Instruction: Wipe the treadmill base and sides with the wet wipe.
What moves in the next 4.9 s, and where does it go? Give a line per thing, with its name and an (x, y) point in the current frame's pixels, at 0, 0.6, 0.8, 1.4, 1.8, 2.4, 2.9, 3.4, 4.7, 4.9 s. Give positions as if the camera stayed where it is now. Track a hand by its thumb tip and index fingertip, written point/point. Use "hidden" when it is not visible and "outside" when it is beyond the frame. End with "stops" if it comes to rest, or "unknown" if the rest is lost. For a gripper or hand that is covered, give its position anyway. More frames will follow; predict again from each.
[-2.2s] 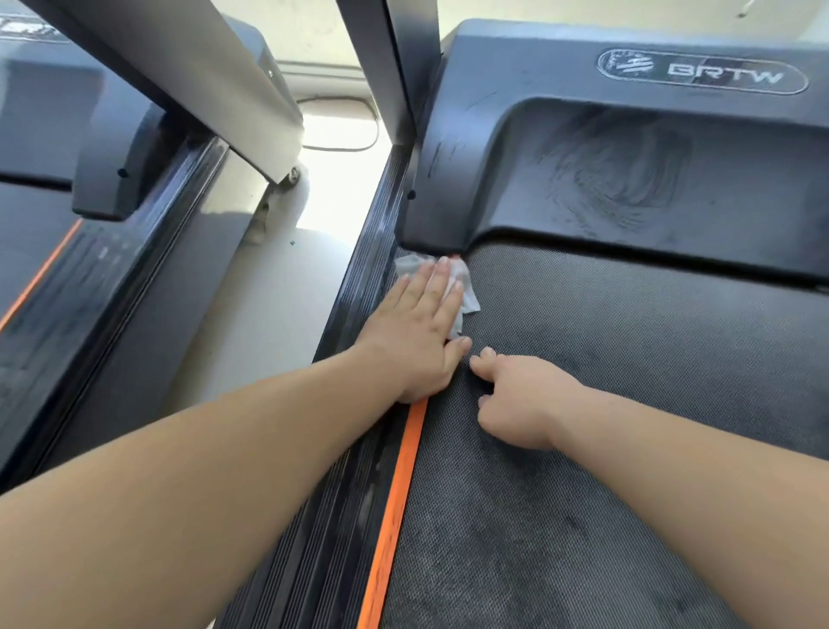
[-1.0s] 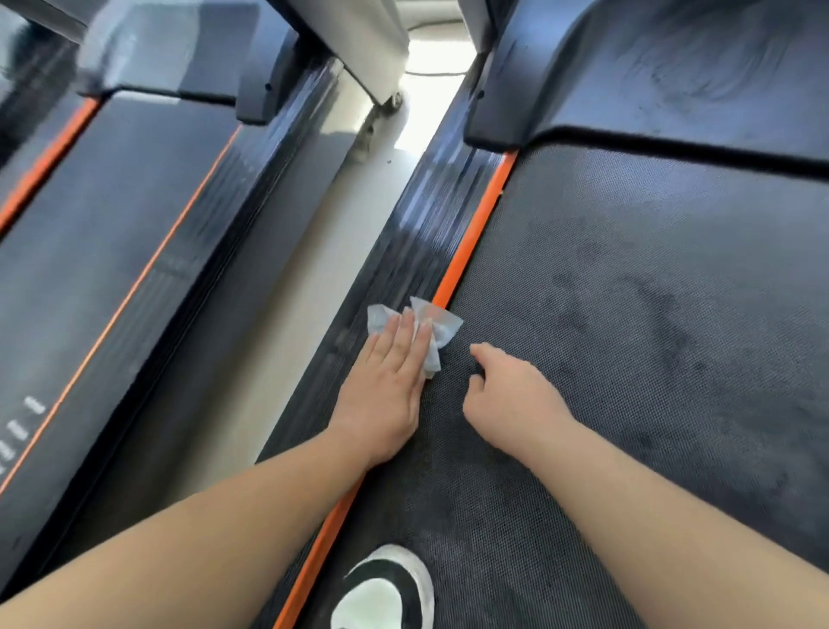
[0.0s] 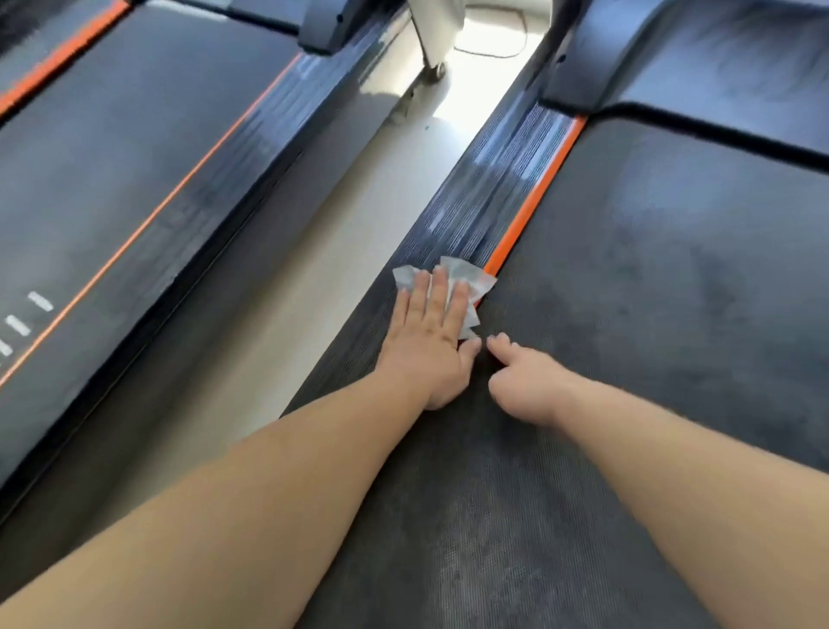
white wet wipe: (448, 285) (401, 403) (414, 393) (407, 391) (341, 491) (339, 489) (342, 434) (349, 441) (332, 362) (303, 417)
left hand: (476, 338)/(459, 279) (421, 467)/(416, 402) (424, 457)/(420, 391) (419, 454)/(413, 385) (357, 570)/(353, 493) (346, 544)/(354, 481) (354, 505)/(356, 430) (379, 523)/(374, 457) (370, 416)/(355, 360) (339, 479)/(309, 423)
right hand: (501, 381)/(489, 332) (485, 372)/(478, 348) (487, 359)/(476, 329) (469, 383)/(448, 333) (398, 410)/(376, 375) (415, 388)/(374, 358) (405, 407)/(368, 365) (406, 411)/(366, 375) (355, 361)/(369, 363) (348, 422)/(369, 366)

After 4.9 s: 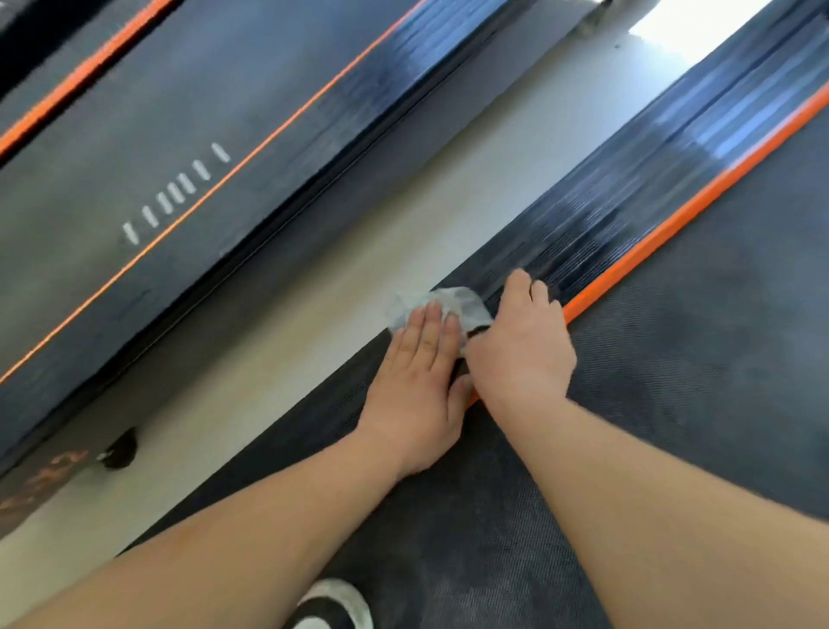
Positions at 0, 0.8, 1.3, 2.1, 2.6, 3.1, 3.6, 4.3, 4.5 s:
white wet wipe: (438, 313) (334, 410) (435, 373) (254, 535) (300, 460) outside (140, 575) outside outside
left hand: (459, 379)/(439, 320) (394, 443)/(353, 396) (449, 444)/(457, 385) (262, 614)/(265, 549) (324, 528)/(311, 462) outside outside/(157, 571) outside outside
right hand: (480, 331)/(513, 284) (415, 380)/(419, 377) (510, 375)/(496, 331) (309, 440)/(302, 414) (332, 469)/(323, 437) (166, 558)/(145, 528) (162, 591)/(131, 546) outside outside

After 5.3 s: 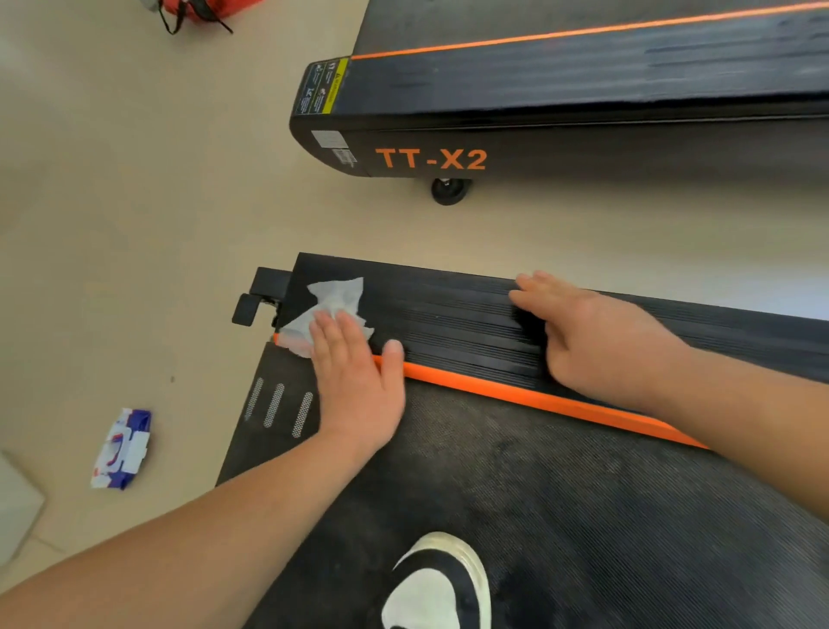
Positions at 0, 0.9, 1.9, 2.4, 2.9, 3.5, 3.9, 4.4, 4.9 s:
white wet wipe: (326, 315) (610, 379) (756, 398) (405, 316) (321, 305) (364, 312) (524, 330) (502, 308) (451, 314)
left hand: (392, 343)/(341, 314) (626, 491)/(627, 407) (708, 479)/(744, 415) (459, 359)/(417, 314) (377, 337)/(348, 301) (402, 344)/(391, 307) (510, 308)/(505, 283) (531, 377)/(535, 321) (498, 372)/(499, 329)
right hand: (556, 331)/(508, 284) (806, 393)/(746, 322) outside (628, 381)/(588, 328) (548, 351)/(520, 306) (552, 356)/(518, 306) (600, 296)/(563, 273) (603, 336)/(566, 292) (611, 337)/(571, 291)

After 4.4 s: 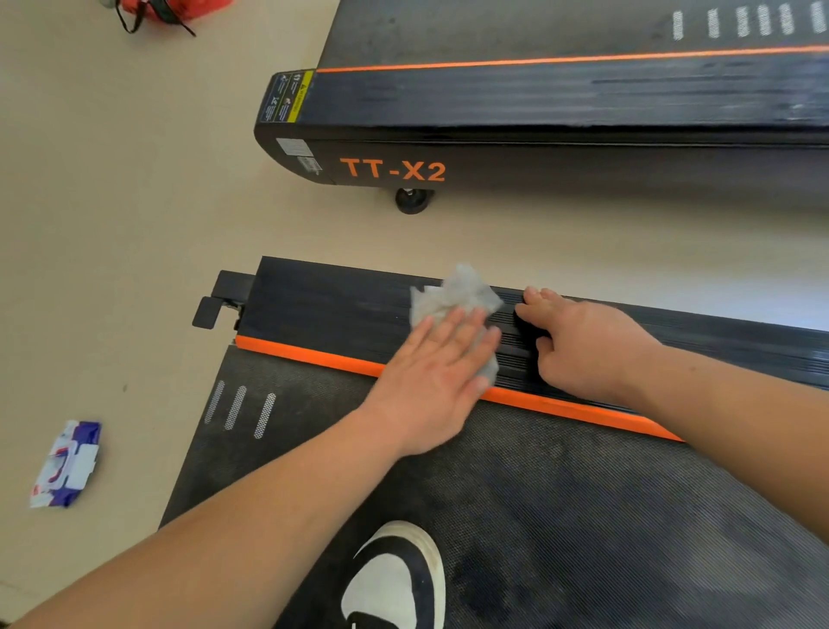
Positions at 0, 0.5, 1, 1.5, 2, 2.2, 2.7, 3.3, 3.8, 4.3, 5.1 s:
white wet wipe: (456, 309) (409, 315) (572, 369) (560, 374) (577, 392) (574, 391) (571, 387) (500, 369) (501, 367) (462, 351) outside
left hand: (482, 371)/(486, 321) (453, 368)/(455, 329) (544, 348)/(579, 345) (558, 308)/(588, 309) (573, 381)/(596, 374) (574, 380)/(595, 375) (572, 379)/(591, 374) (447, 379)/(499, 328) (458, 373)/(493, 337) (425, 335)/(434, 364) outside
right hand: (544, 333)/(513, 294) (550, 334)/(517, 293) (657, 385)/(630, 355) (675, 398)/(628, 340) (633, 411)/(630, 336) (614, 403)/(634, 338) (620, 435)/(642, 347) (595, 390)/(631, 353) (563, 363)/(620, 387) (538, 371)/(618, 373) outside

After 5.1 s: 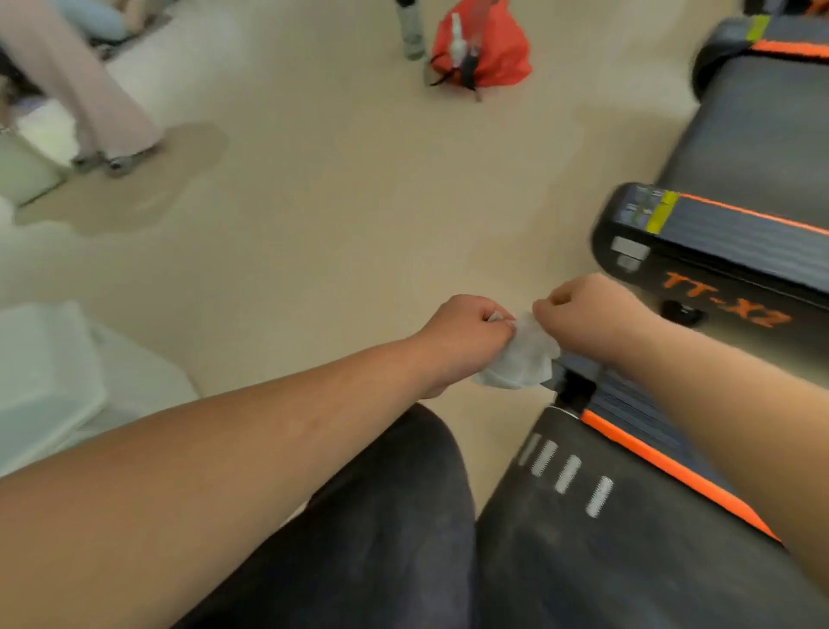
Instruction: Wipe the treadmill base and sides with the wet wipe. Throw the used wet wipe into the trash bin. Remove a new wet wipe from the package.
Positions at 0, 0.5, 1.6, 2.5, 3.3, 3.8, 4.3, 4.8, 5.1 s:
white wet wipe: (521, 353) (292, 282) outside outside hidden hidden hidden hidden hidden
blue and white wet wipe package: hidden (302, 435) (302, 435) (302, 435) (302, 435) (302, 435) (291, 428) (269, 450) (261, 453)
white trash bin swing lid: (29, 363) (29, 363) (29, 363) outside (18, 387) (18, 387) hidden hidden hidden
left hand: (498, 319)/(511, 328) (273, 269)/(287, 276) outside outside (173, 369)/(183, 370) (267, 414)/(272, 413) (290, 435)/(292, 437) (270, 453)/(263, 463) (252, 452)/(252, 464)
right hand: (535, 306)/(550, 335) (302, 245)/(331, 257) outside/(11, 148) outside (88, 366)/(106, 352) (226, 403)/(231, 396) (276, 431)/(263, 445) (265, 452)/(247, 468) (255, 456)/(238, 473)

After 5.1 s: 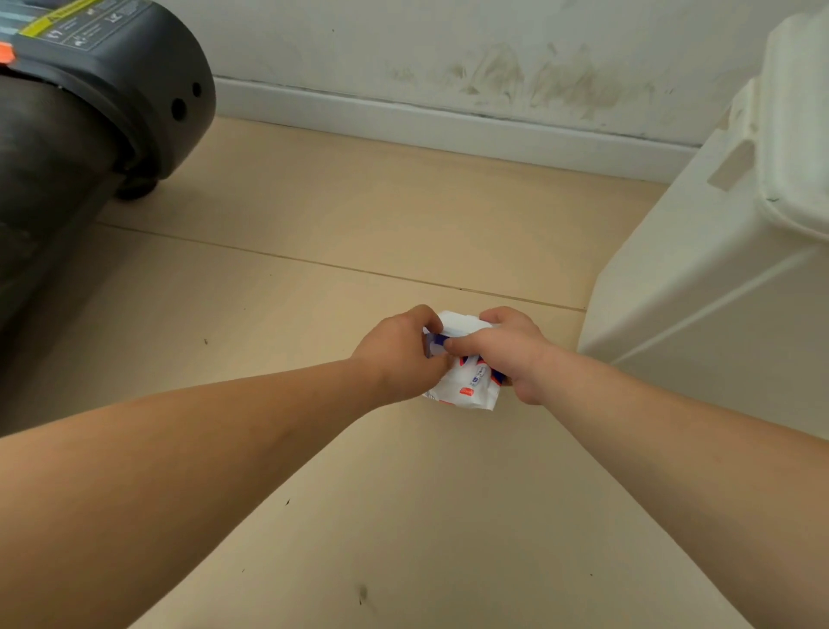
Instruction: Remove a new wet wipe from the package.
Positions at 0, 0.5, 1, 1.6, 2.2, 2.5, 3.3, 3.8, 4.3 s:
blue and white wet wipe package: (464, 363) (470, 346) (477, 308) (474, 332) (466, 331) (469, 322) (459, 317) (448, 314) (452, 324)
left hand: (448, 348)/(439, 333) (430, 323)/(442, 337) (458, 289)/(458, 296) (412, 274)/(414, 286) (413, 292)/(438, 285) (457, 312)/(440, 324) (429, 298)/(433, 315) (419, 309)/(413, 325) (423, 306)/(417, 323)
right hand: (448, 348)/(473, 321) (457, 319)/(482, 311) (482, 287)/(502, 264) (479, 306)/(483, 307) (472, 309)/(477, 306) (477, 299)/(479, 298) (468, 290)/(478, 285) (460, 288)/(464, 284) (461, 292)/(468, 283)

